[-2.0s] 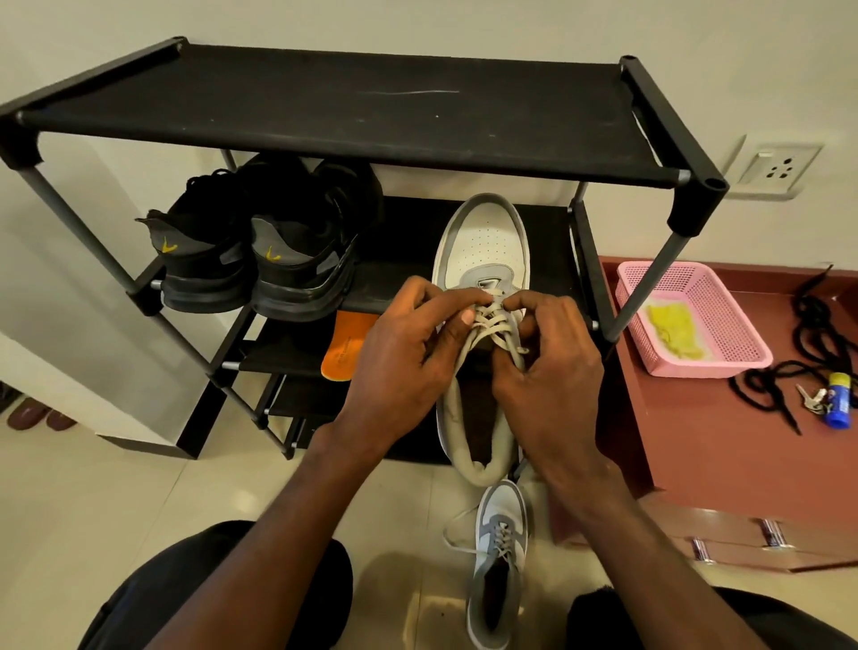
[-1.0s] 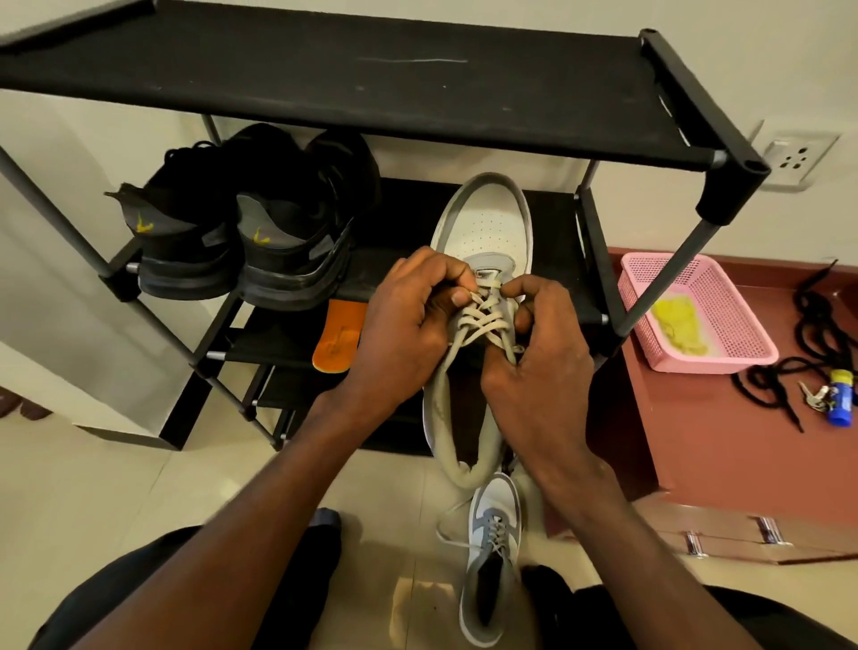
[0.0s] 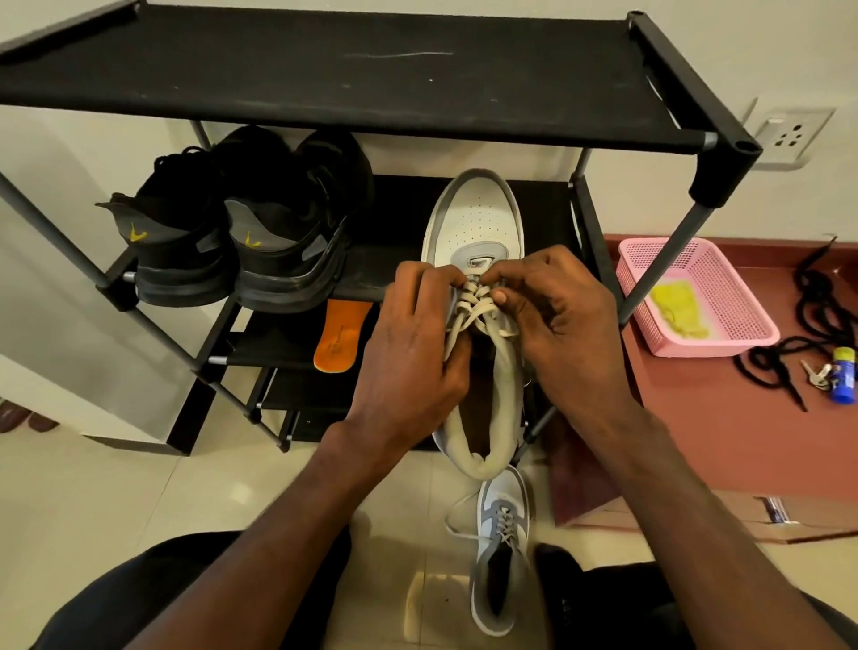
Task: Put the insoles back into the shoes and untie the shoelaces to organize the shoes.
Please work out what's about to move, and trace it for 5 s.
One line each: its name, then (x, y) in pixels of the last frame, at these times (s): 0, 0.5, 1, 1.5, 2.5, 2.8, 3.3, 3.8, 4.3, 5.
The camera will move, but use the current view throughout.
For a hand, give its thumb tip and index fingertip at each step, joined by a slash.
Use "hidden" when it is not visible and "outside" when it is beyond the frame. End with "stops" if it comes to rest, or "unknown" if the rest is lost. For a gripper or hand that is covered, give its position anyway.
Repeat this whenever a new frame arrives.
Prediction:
left hand: (472, 326)/(461, 281) (473, 320)/(459, 285) (440, 282)/(459, 273) (453, 278)/(463, 275) (470, 359)/(464, 286) (468, 357)/(459, 286) (472, 364)/(468, 298) (457, 312)/(472, 283) (455, 286)/(464, 288) (448, 283)/(458, 280)
right hand: (499, 289)/(491, 270) (503, 304)/(506, 273) (493, 328)/(508, 281) (488, 329)/(502, 283) (504, 296)/(496, 288) (513, 304)/(514, 270) (507, 303)/(499, 288) (502, 338)/(517, 281) (499, 328)/(517, 282) (486, 329)/(509, 284)

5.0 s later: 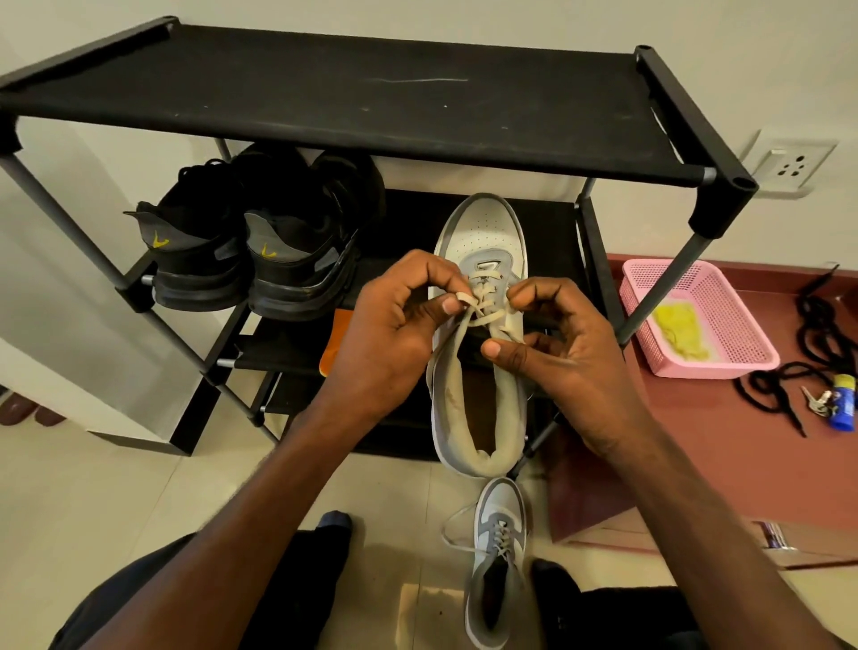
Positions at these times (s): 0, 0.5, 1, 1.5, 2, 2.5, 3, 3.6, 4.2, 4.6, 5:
left hand: (455, 300)/(465, 297) (470, 342)/(459, 294) (471, 334)/(463, 297) (470, 332)/(457, 313) (464, 323)/(449, 320) (469, 321)/(454, 299) (473, 319)/(459, 299) (457, 305)/(465, 288) (471, 319)/(457, 300) stops
right hand: (491, 346)/(514, 303) (502, 322)/(499, 293) (525, 310)/(507, 307) (482, 363)/(501, 307) (503, 330)/(520, 317) (495, 324)/(508, 306) (507, 333)/(509, 307) (490, 341)/(513, 289) (524, 315)/(525, 293) (606, 292)/(592, 291) (523, 314)/(519, 300)

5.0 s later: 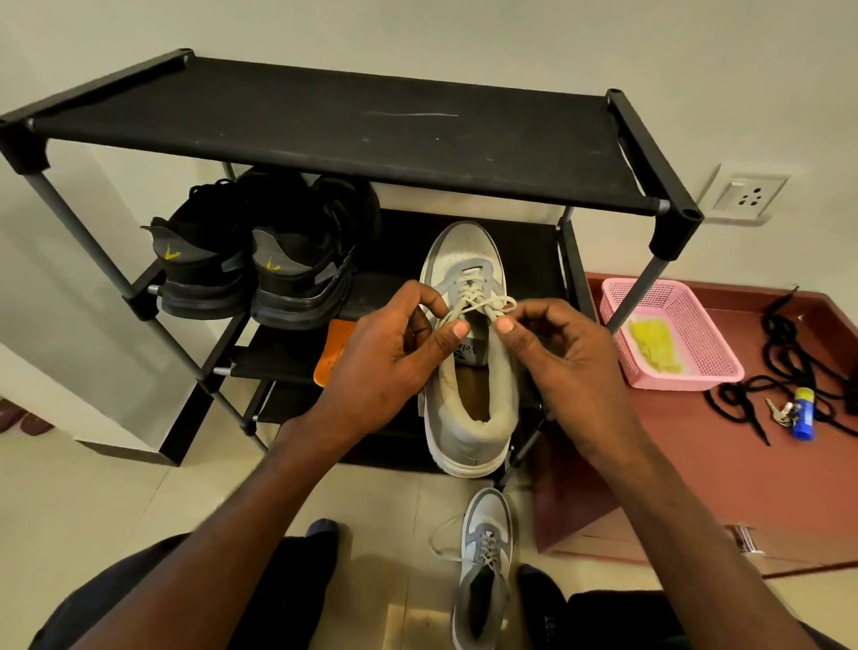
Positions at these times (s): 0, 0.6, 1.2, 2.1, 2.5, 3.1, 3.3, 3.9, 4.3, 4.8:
white and grey sneaker: (469, 348) (469, 350) (468, 350) (468, 351) (467, 359) (474, 364) (470, 360) (471, 379) (475, 383) (477, 394)
left hand: (463, 325)/(449, 313) (459, 320)/(453, 318) (392, 305)/(402, 317) (440, 289)/(427, 295) (398, 284)/(396, 294) (352, 279)/(344, 302) (349, 272)/(338, 296) (498, 139)/(498, 188) (497, 216)/(504, 229) (494, 259)/(526, 279)
right hand: (505, 325)/(502, 312) (494, 337)/(508, 305) (493, 327)/(510, 301) (514, 302)/(518, 313) (600, 296)/(584, 291) (641, 301)/(647, 307) (646, 306)/(652, 314) (534, 186)/(548, 209) (512, 202)/(522, 212) (567, 116)/(553, 121)

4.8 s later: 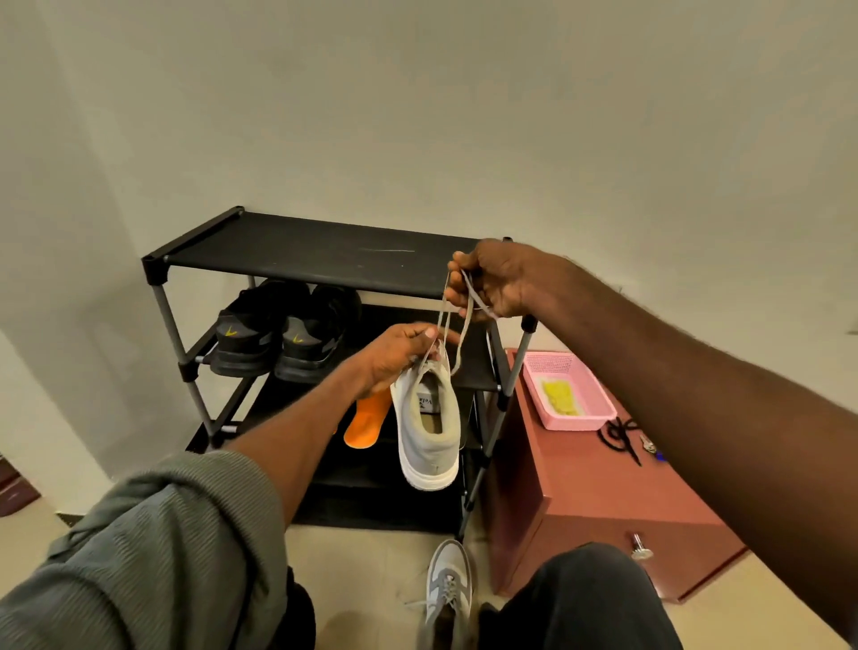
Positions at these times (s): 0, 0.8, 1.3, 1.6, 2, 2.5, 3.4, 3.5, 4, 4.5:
white and grey sneaker: (426, 409) (428, 391) (420, 393) (424, 389) (422, 381) (432, 394) (427, 383) stops
left hand: (434, 333)/(453, 344) (424, 323)/(434, 335) (422, 314)/(432, 330) (418, 318)/(431, 323) (420, 312)/(431, 310) (429, 367)/(441, 363) (440, 376)/(441, 386) (437, 374)/(441, 386) (429, 382)/(434, 387) (422, 379)/(426, 379)
right hand: (462, 266)/(453, 270) (444, 219)/(428, 233) (431, 368)/(434, 370) (446, 364)/(439, 356) (412, 421)/(447, 344) (422, 394)/(466, 333) (421, 404)/(451, 355) (421, 405)/(452, 364) (417, 406)/(444, 373) (424, 423)/(433, 387)

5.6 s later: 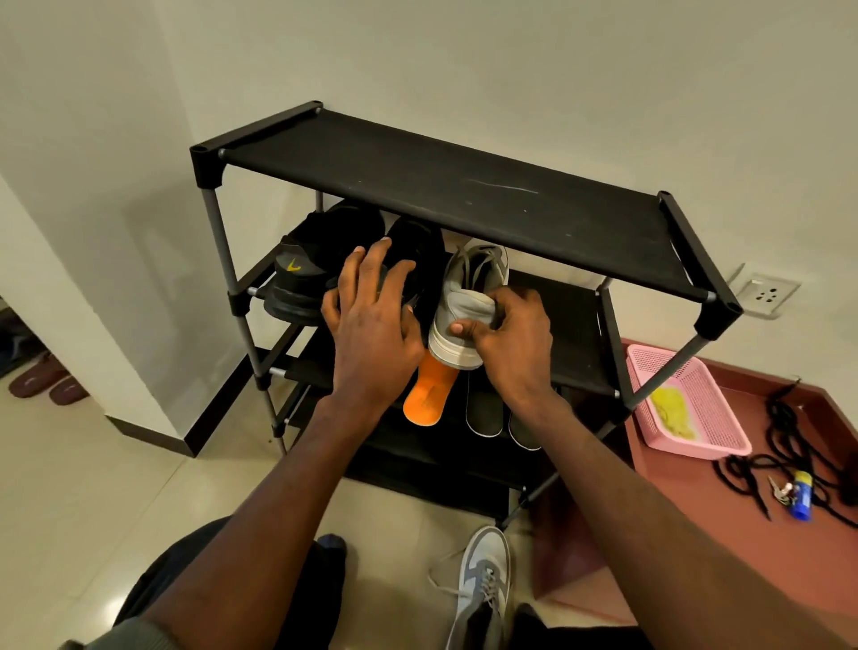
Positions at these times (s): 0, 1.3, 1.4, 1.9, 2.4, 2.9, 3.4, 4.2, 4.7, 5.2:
white and grey sneaker: (481, 590) (484, 596) (483, 598) (472, 597) (536, 546) (554, 389) (552, 382) (551, 387) stops
left hand: (406, 315)/(408, 267) (484, 606)/(468, 596) (481, 605)/(470, 607) (470, 576)/(453, 568) (532, 544)/(504, 523) (541, 394)/(523, 385) (547, 388)/(543, 352) (538, 402)/(541, 368) (546, 360)/(558, 345) (546, 358)/(562, 346)
right hand: (450, 324)/(477, 304) (488, 626)/(485, 629) (489, 626)/(486, 631) (488, 601)/(496, 581) (564, 558)/(577, 535) (559, 412)/(584, 387) (563, 399)/(576, 379) (578, 384)/(588, 379) (568, 387)/(583, 380) (564, 386)/(581, 381)

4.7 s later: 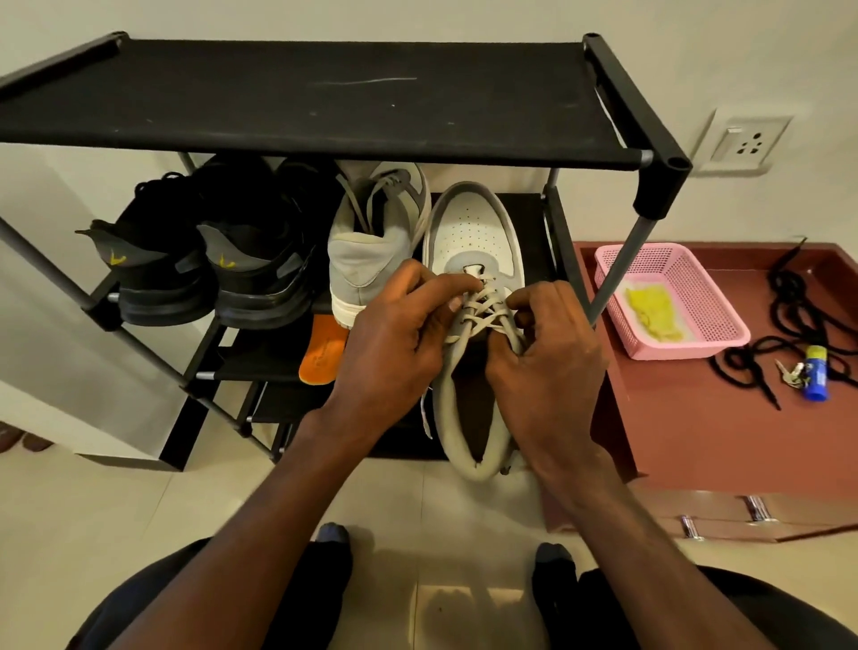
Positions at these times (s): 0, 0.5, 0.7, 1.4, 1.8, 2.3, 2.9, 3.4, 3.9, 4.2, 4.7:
left hand: (454, 297)/(469, 274) (458, 294)/(473, 273) (457, 302)/(472, 282) (455, 353)/(458, 273) (452, 340)/(460, 276) (454, 343)/(456, 282) (450, 343)/(454, 298) (456, 319)/(466, 285) (446, 305)/(463, 294) (450, 292)/(450, 278) (457, 335)/(450, 290)
right hand: (496, 323)/(511, 310) (489, 324)/(507, 312) (489, 326)/(506, 313) (473, 318)/(489, 281) (491, 297)/(485, 282) (503, 305)/(496, 291) (487, 308)/(482, 296) (477, 348)/(506, 289) (466, 360)/(494, 296) (467, 346)/(503, 296) (496, 306)/(489, 293)

